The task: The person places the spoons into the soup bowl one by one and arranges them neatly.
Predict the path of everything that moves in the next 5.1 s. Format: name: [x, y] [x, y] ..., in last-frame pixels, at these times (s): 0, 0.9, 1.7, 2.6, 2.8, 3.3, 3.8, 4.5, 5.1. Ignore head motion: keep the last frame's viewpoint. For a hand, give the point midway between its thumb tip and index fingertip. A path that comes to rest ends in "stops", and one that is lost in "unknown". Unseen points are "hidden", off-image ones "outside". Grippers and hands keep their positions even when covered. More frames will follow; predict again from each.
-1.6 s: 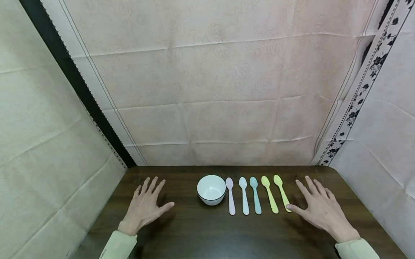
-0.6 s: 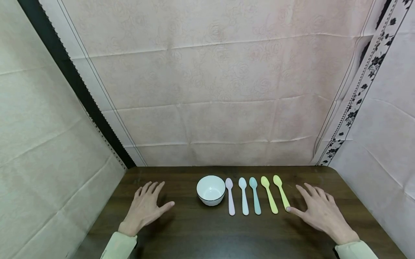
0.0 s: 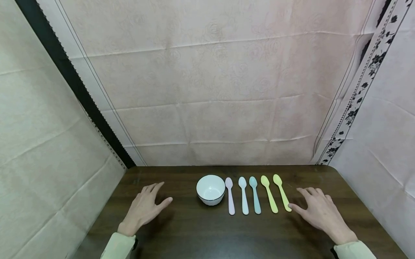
yellow plastic spoon: [282, 191] [282, 191] [282, 191] [282, 191] [282, 191] [282, 191] [282, 189] [281, 188] [275, 185]
left hand: [166, 189] [175, 191] [197, 189] [207, 189] stops
right hand: [292, 197] [293, 196] [290, 200] [288, 205] [287, 204] [286, 204] [286, 204] [285, 203] [278, 200]

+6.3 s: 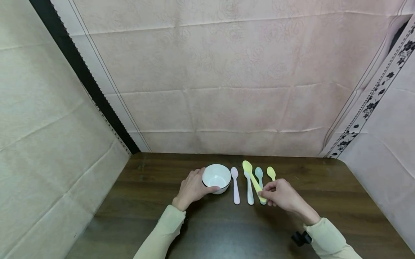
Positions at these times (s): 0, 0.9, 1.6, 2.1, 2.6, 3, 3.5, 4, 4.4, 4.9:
yellow plastic spoon: [254, 181] [235, 185] [225, 188] [220, 186] stops
right hand: [258, 197] [239, 198] [228, 199] [223, 195] [222, 193] [222, 193] [219, 192] [218, 192] [219, 190] [226, 193]

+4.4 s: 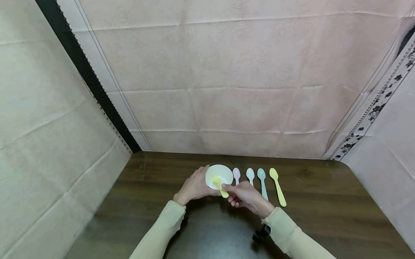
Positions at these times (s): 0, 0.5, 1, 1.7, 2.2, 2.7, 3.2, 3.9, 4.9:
right hand: [222, 191] [228, 194] [243, 196] [265, 195] [275, 197] [283, 197] [282, 200] [280, 201] [278, 202]

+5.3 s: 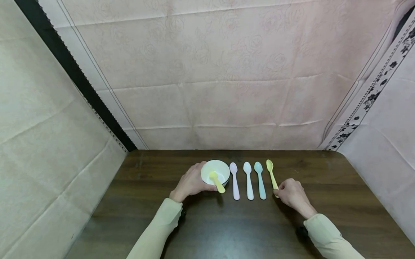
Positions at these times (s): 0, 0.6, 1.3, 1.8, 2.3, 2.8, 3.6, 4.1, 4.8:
yellow plastic spoon: [273, 178] [275, 177] [265, 174] [254, 175] [239, 180] [230, 182] [223, 181] stops
right hand: [276, 195] [277, 193] [267, 191] [259, 192] [246, 197] [235, 195] [228, 193] [226, 191] [224, 188]

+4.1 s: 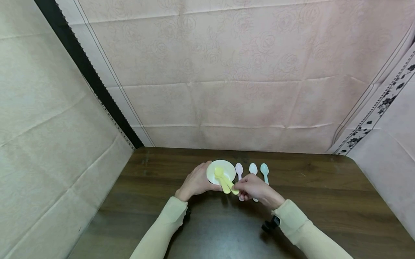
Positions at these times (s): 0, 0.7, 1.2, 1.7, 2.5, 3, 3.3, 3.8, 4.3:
right hand: [232, 192] [229, 188] [229, 188] [230, 189] [236, 194] [241, 195] [245, 195] [252, 197] [258, 200]

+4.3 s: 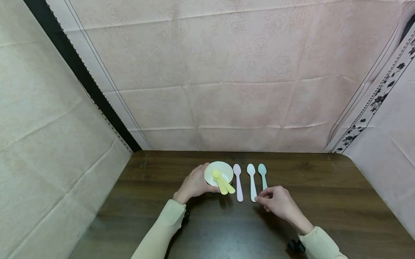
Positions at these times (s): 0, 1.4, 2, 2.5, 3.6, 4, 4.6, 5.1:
right hand: [255, 200] [267, 199] stops

